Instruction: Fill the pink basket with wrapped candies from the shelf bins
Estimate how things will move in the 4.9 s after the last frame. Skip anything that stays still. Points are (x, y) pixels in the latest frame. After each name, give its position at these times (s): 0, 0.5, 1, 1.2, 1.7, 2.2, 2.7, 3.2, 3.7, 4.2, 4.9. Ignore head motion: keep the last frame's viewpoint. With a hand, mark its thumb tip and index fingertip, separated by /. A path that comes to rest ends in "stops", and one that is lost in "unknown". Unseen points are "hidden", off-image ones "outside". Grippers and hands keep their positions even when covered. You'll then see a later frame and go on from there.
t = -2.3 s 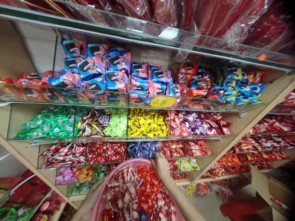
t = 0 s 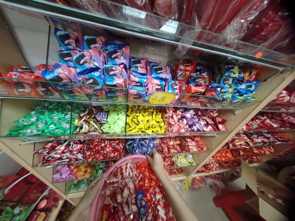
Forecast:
dark blue wrapped candy: (142, 212) (143, 213) (142, 218) outside hidden hidden hidden hidden hidden hidden hidden
dark blue wrapped candy: (141, 198) (141, 199) (141, 200) (142, 211) hidden hidden hidden hidden hidden hidden hidden
dark blue wrapped candy: hidden hidden (150, 172) (140, 198) stops
right hand: (148, 156)/(150, 157) (152, 153)/(151, 156) (156, 171)/(155, 175) (146, 200)/(147, 206) (137, 212)/(137, 212) (134, 207)/(131, 201) (138, 206)/(136, 210) (125, 203)/(122, 199) (152, 155)/(151, 156) (150, 152)/(150, 156) (146, 146)/(145, 149)

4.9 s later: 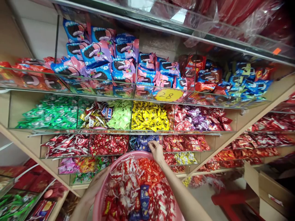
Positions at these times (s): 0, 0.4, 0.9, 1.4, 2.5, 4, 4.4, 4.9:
dark blue wrapped candy: hidden (147, 145) (148, 149) (138, 198) stops
dark blue wrapped candy: hidden hidden hidden hidden (153, 140) (143, 186) stops
right hand: (149, 143)/(148, 145) (149, 144)/(148, 146) (152, 151)/(151, 154) (142, 195)/(142, 196) (153, 141)/(153, 146) (159, 159)/(161, 166) (156, 150)/(157, 153) (148, 149)/(151, 154)

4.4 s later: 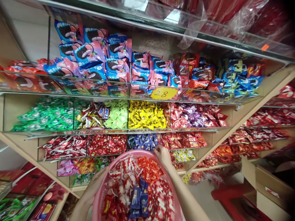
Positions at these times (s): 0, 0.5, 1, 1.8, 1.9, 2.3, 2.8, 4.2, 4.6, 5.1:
dark blue wrapped candy: hidden hidden (147, 147) (145, 204) (144, 203) (144, 199) (143, 198) hidden hidden hidden
dark blue wrapped candy: hidden hidden hidden hidden hidden hidden (151, 143) (136, 193) (136, 194) (137, 192)
right hand: (154, 148)/(155, 151) (146, 148)/(150, 153) (146, 147)/(149, 153) (144, 216)/(143, 205) (143, 215)/(142, 202) (156, 153)/(155, 152) (153, 146)/(152, 144) (143, 192)/(141, 191) (141, 195)/(140, 194) (147, 166)/(146, 167)

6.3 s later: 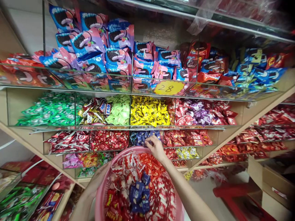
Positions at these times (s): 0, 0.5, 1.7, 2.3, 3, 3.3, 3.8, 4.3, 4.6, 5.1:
dark blue wrapped candy: (147, 143) (156, 180) hidden (150, 195) stops
dark blue wrapped candy: hidden hidden hidden hidden hidden (146, 160) (143, 181) (142, 182) stops
right hand: (146, 142)/(145, 143) (158, 173)/(157, 176) (149, 178)/(145, 180) (159, 143)/(160, 143) (162, 140)/(162, 143) (152, 162)/(154, 168) (146, 182)/(148, 183) (151, 145)/(153, 149) stops

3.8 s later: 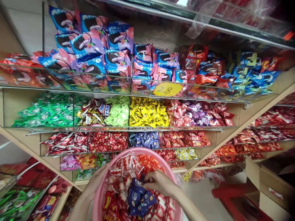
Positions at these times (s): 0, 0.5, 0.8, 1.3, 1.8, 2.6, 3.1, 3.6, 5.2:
dark blue wrapped candy: hidden hidden hidden hidden (150, 143) (143, 202) (146, 202) (146, 201) hidden
right hand: (145, 184)/(147, 185) (150, 146)/(152, 150) (149, 146)/(151, 150) (148, 146)/(151, 150) (152, 142)/(157, 148) (152, 209)/(153, 207) (153, 163)/(155, 168) (158, 147)/(158, 151) (156, 191)/(160, 195)

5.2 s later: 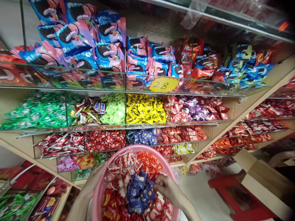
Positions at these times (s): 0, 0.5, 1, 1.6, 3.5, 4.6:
dark blue wrapped candy: (150, 186) (150, 181) (149, 179) (149, 179) hidden hidden
dark blue wrapped candy: hidden hidden hidden (151, 137) (144, 183) (143, 180)
right hand: (154, 186)/(158, 190) (157, 159)/(158, 162) unknown

